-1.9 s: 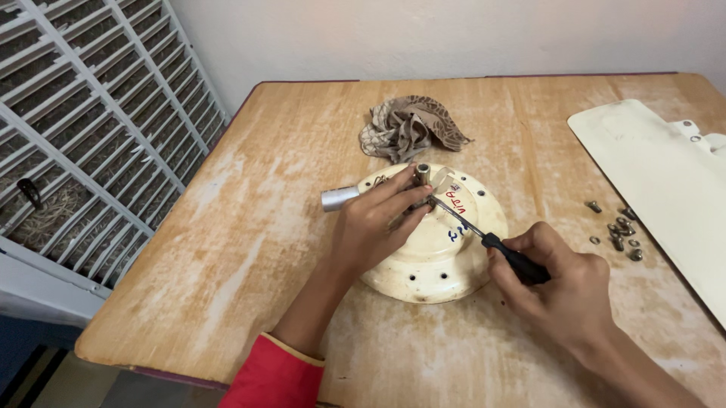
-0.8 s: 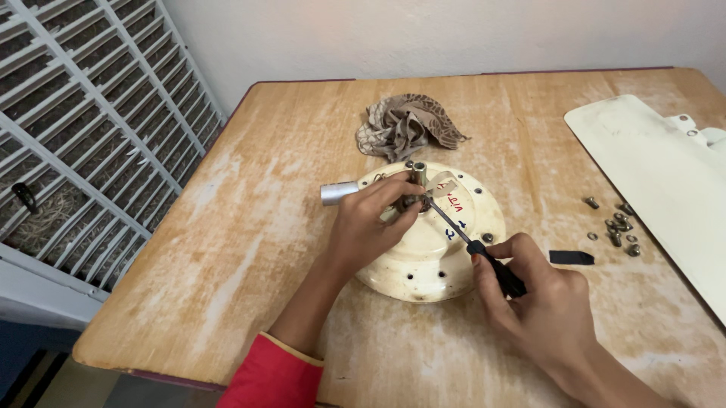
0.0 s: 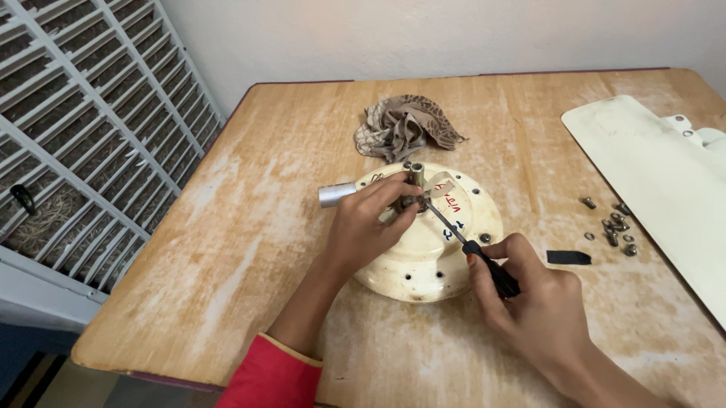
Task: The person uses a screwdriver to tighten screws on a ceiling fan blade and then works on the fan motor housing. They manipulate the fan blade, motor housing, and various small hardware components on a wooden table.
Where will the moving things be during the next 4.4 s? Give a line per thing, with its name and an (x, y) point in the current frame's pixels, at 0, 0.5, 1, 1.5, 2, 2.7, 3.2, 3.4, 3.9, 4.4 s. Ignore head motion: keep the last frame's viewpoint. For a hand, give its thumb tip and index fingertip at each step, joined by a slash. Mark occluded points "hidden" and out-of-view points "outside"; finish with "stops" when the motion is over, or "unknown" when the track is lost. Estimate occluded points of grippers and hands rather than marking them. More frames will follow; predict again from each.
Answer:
black-handled screwdriver: (471, 247) (464, 250) (460, 242) (463, 239) (470, 238) (460, 247) (461, 246) (460, 245) (462, 241) (458, 238)
right hand: (474, 264)/(492, 260) (460, 266)/(483, 266) (470, 258)/(482, 233) (460, 255)/(483, 240) (469, 252)/(479, 251) (452, 259)/(462, 243) (453, 259)/(463, 246) (453, 256)/(462, 251) (460, 252)/(464, 248) (464, 268)/(470, 237)

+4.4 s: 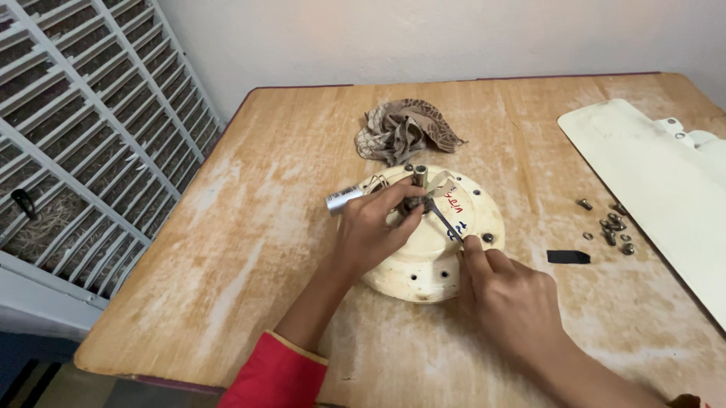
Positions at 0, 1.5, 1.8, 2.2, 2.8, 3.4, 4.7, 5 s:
black-handled screwdriver: (461, 239) (470, 237) (467, 236) (467, 237) (464, 238) (466, 242) (478, 231) (471, 230)
left hand: (419, 208)/(418, 188) (421, 206)/(409, 176) (421, 207)/(407, 180) stops
right hand: (466, 269)/(472, 238) (474, 243)/(471, 244) (469, 240)/(470, 243) (469, 241)/(469, 245) (465, 243)/(464, 244) (464, 249)/(466, 251) (480, 244)/(487, 222) (485, 259)/(476, 222)

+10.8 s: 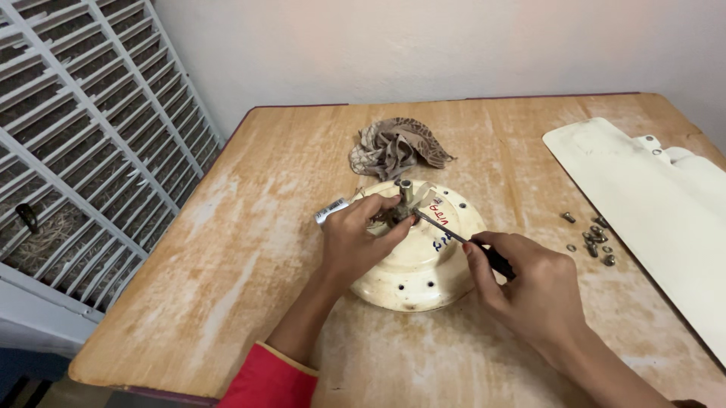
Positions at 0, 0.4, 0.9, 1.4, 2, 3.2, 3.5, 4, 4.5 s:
black-handled screwdriver: (468, 244) (470, 244) (469, 243) (467, 246) (465, 244) (471, 243) (551, 188) (439, 178) (439, 179)
right hand: (471, 250)/(477, 240) (467, 254)/(479, 236) (465, 252)/(477, 227) (462, 255)/(473, 238) (464, 251)/(470, 239) (467, 249)/(474, 238) (558, 193)/(558, 164) (426, 192)/(419, 175) (423, 195)/(417, 184)

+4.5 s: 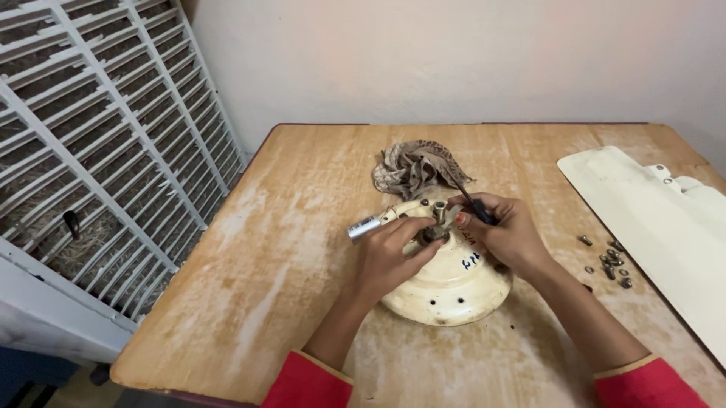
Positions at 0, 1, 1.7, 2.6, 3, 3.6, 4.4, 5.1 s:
black-handled screwdriver: (473, 203) (475, 209) (474, 228) (472, 231) (473, 229) (470, 232) (494, 222) (472, 211)
left hand: (438, 241)/(431, 221) (443, 244)/(436, 195) (443, 240)/(439, 201) stops
right hand: (457, 218)/(450, 207) (458, 219)/(454, 208) (463, 239)/(458, 191) (462, 239)/(458, 200) (461, 235)/(459, 203) (461, 237)/(458, 203) (474, 226)/(476, 196) (452, 228)/(461, 207)

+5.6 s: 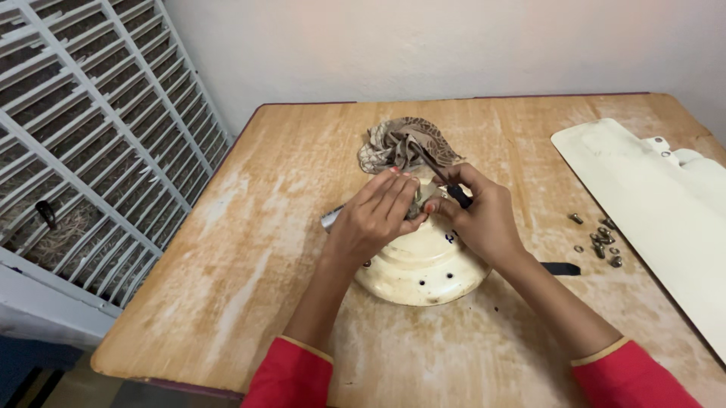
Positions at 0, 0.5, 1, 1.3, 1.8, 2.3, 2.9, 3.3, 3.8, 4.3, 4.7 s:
black-handled screwdriver: (450, 187) (451, 190) (448, 226) (444, 230) (441, 231) (445, 226) (443, 224) (442, 222) (444, 221) (445, 220) (449, 212)
left hand: (424, 209)/(408, 178) (422, 207)/(409, 178) (417, 214)/(415, 178) (415, 217)/(415, 183) (419, 219)/(415, 181) (419, 218)/(414, 182) (422, 219)/(407, 162) (421, 222)/(417, 171) (420, 217)/(419, 179) stops
right hand: (429, 203)/(440, 179) (436, 205)/(437, 170) (440, 225)/(427, 184) (451, 223)/(422, 181) (448, 227)/(422, 178) (439, 227)/(431, 174) (435, 218)/(438, 188) (434, 221)/(437, 187) (430, 221)/(440, 185) (449, 212)/(440, 181) (450, 214)/(451, 183)

